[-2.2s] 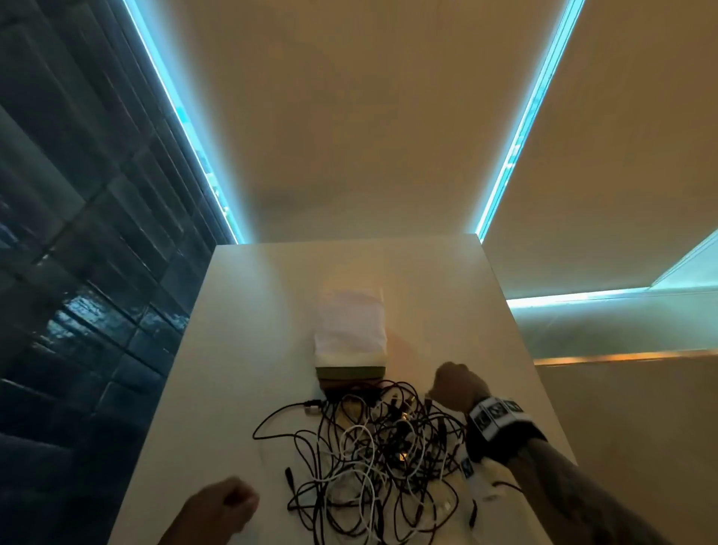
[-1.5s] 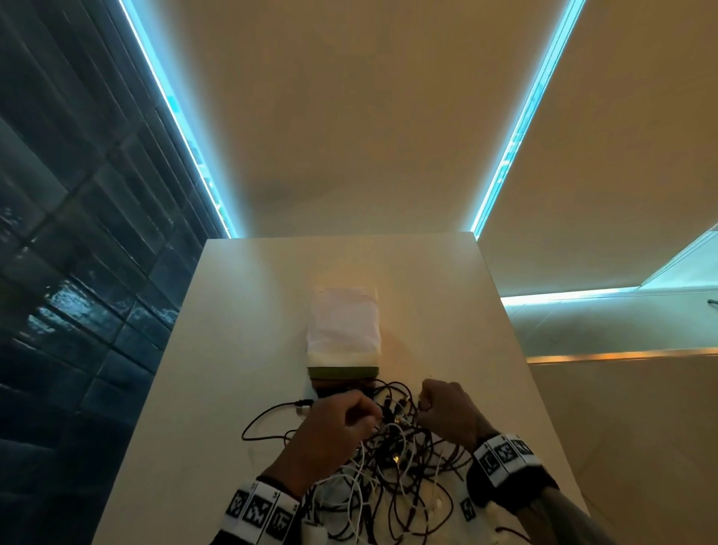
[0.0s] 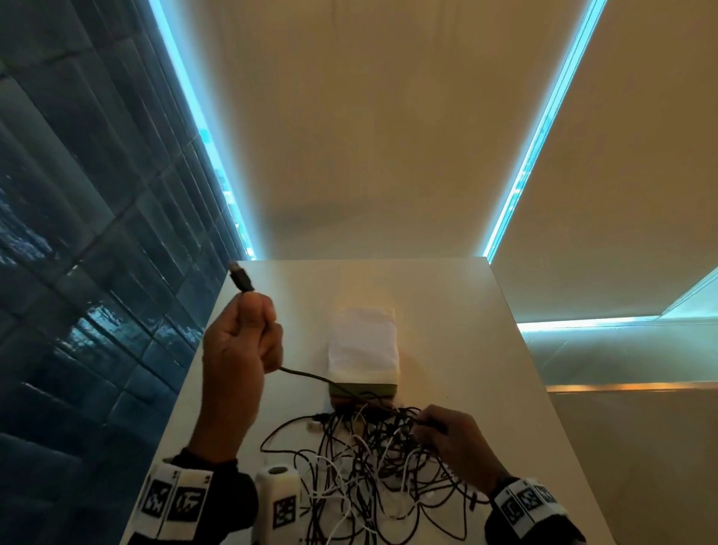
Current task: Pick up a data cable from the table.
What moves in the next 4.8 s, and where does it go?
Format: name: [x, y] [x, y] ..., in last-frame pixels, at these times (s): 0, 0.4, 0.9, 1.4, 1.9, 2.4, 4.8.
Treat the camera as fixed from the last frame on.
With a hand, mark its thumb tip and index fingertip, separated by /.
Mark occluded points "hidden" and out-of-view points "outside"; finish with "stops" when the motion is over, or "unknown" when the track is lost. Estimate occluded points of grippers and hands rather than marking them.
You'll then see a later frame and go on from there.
black USB cable: [294, 372] [341, 374] [382, 350] [349, 356] [344, 342] [351, 360] hidden
left hand: [255, 296]/[271, 327] [317, 343]/[320, 374] [387, 357]/[399, 388] [312, 310]/[319, 341] [349, 364]/[354, 396] [361, 363]/[378, 385] unknown
right hand: [417, 429]/[418, 433] [414, 420]/[429, 424] [393, 422]/[409, 419] [405, 436]/[405, 438] [401, 415]/[414, 421] [388, 423]/[398, 425] unknown

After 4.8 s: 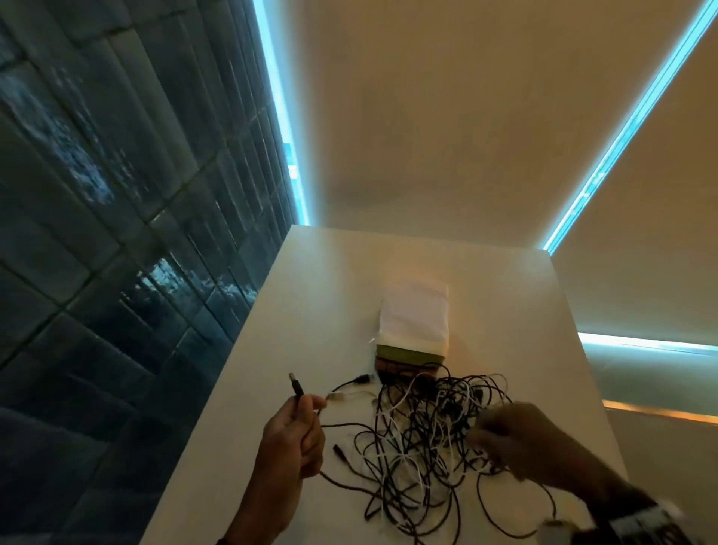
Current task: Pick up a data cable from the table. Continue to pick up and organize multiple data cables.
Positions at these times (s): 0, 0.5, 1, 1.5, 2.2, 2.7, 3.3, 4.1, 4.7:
black USB cable: hidden [302, 457] [294, 362] [309, 348] [298, 418] [317, 346] [321, 404] [346, 357] [352, 402]
white USB cable: [337, 397] [337, 396] [327, 348] [343, 380] [345, 393] [357, 342] [331, 393] [366, 390] [293, 367]

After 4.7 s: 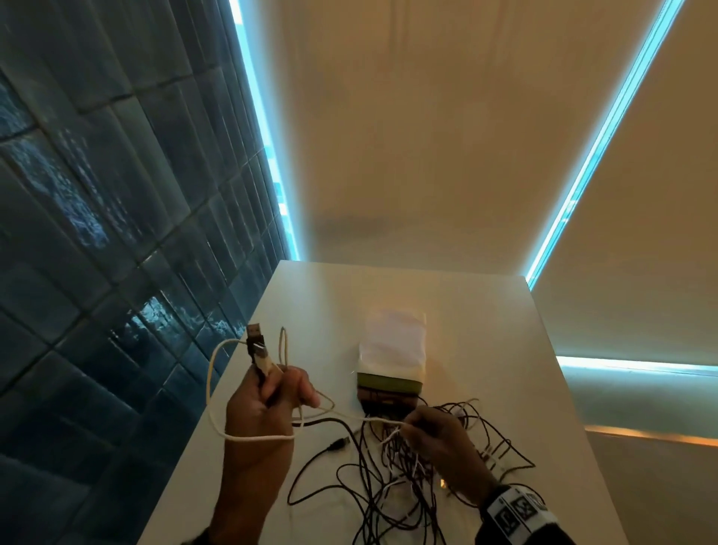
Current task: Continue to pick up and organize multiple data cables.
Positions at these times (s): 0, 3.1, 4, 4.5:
black USB cable: [314, 423] hidden [265, 497] [278, 411]
white USB cable: [264, 393] hidden [248, 418] [293, 404]
black USB cable: [320, 454] [320, 454] [328, 428] [304, 411]

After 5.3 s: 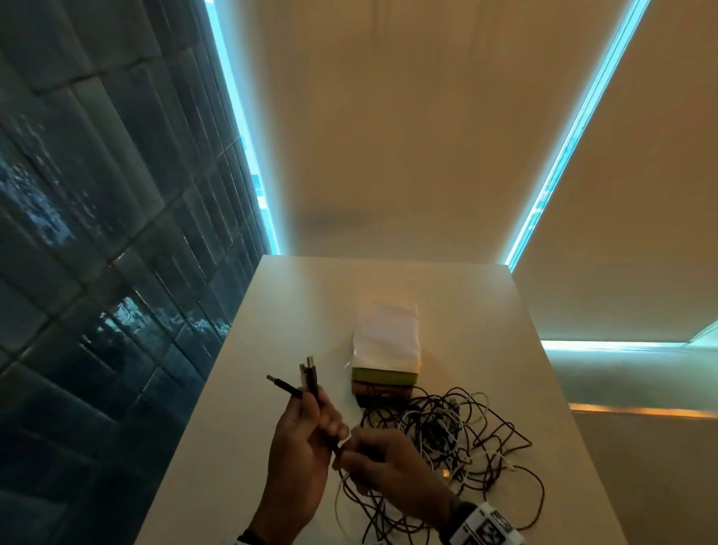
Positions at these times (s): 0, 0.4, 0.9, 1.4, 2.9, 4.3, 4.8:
black USB cable: [287, 388] [294, 485] [295, 494] [323, 378] [329, 364] [298, 361] [332, 335]
white USB cable: [304, 376] [241, 353] [258, 369] [339, 375] [342, 360] [314, 363] [356, 338]
black USB cable: [313, 384] [312, 445] [321, 429] [351, 378] [365, 370] [344, 375] [346, 339]
left hand: [310, 392]/[331, 401] [240, 376]/[262, 387] [269, 382]/[282, 414] [377, 400]/[364, 405] [379, 390]/[370, 393] [334, 382]/[350, 386] [348, 361]/[359, 384]
right hand: [340, 452]/[337, 463] [398, 424]/[399, 439] [419, 395]/[413, 407] [392, 431]/[390, 431] [412, 406]/[409, 421] [506, 435]/[493, 463] unknown

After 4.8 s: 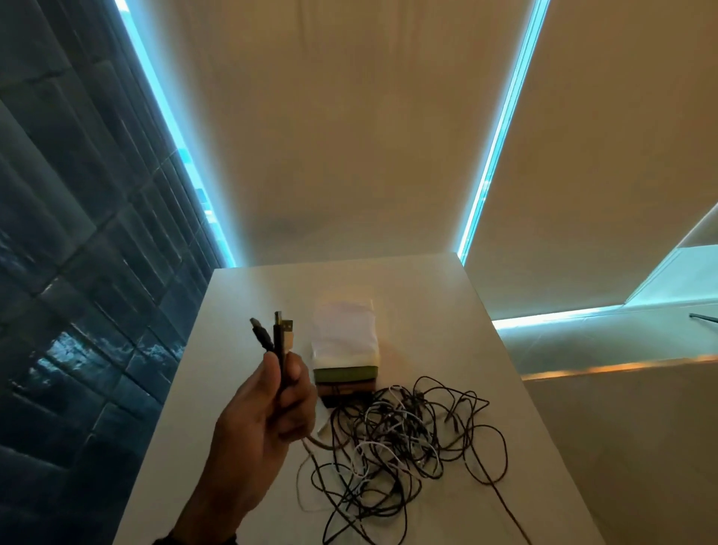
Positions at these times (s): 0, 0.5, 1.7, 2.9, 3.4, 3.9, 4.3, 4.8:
black USB cable: [264, 337] [288, 329] [327, 374] [218, 440] [201, 435] [240, 406] [250, 398] [247, 393]
white USB cable: [288, 337] [332, 317] [372, 386] [250, 424] [233, 415] [271, 388] [283, 378] [294, 371]
black USB cable: [278, 339] [321, 321] [358, 365] [238, 430] [221, 422] [260, 391] [270, 381] [270, 374]
white USB cable: [323, 430] [323, 430] [323, 430] [323, 430] [314, 401] [306, 374] [306, 385] [317, 403]
left hand: [280, 360]/[298, 382] [331, 348]/[346, 368] [366, 397]/[395, 394] [257, 439]/[268, 448] [249, 431]/[250, 444] [292, 403]/[293, 413] [308, 387]/[315, 395] [304, 389]/[317, 399]

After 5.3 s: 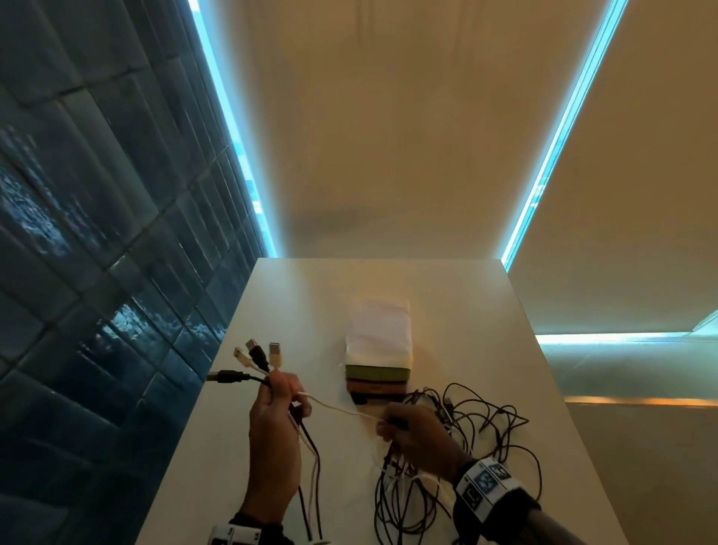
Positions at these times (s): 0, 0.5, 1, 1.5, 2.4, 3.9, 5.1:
black USB cable: [232, 376] [147, 378] [263, 360] [296, 354] [244, 352] [291, 339] [301, 326]
white USB cable: [275, 357] [195, 347] [315, 355] [343, 362] [286, 342] [330, 339] [327, 322]
black USB cable: [259, 358] [178, 346] [290, 349] [322, 348] [263, 338] [314, 334] [316, 316]
white USB cable: [337, 408] [319, 423] [376, 434] [385, 432] [352, 349] [363, 344] [305, 318]
left hand: [275, 371]/[298, 389] [203, 359]/[231, 392] [313, 372]/[325, 392] [349, 383]/[353, 396] [299, 362]/[307, 382] [328, 359]/[353, 356] [327, 340]/[336, 373]
right hand: [380, 425]/[381, 432] [390, 428]/[392, 434] [381, 373]/[377, 387] [363, 412]/[364, 429] [418, 393]/[413, 403] [437, 413]/[433, 427] [405, 487]/[417, 528]

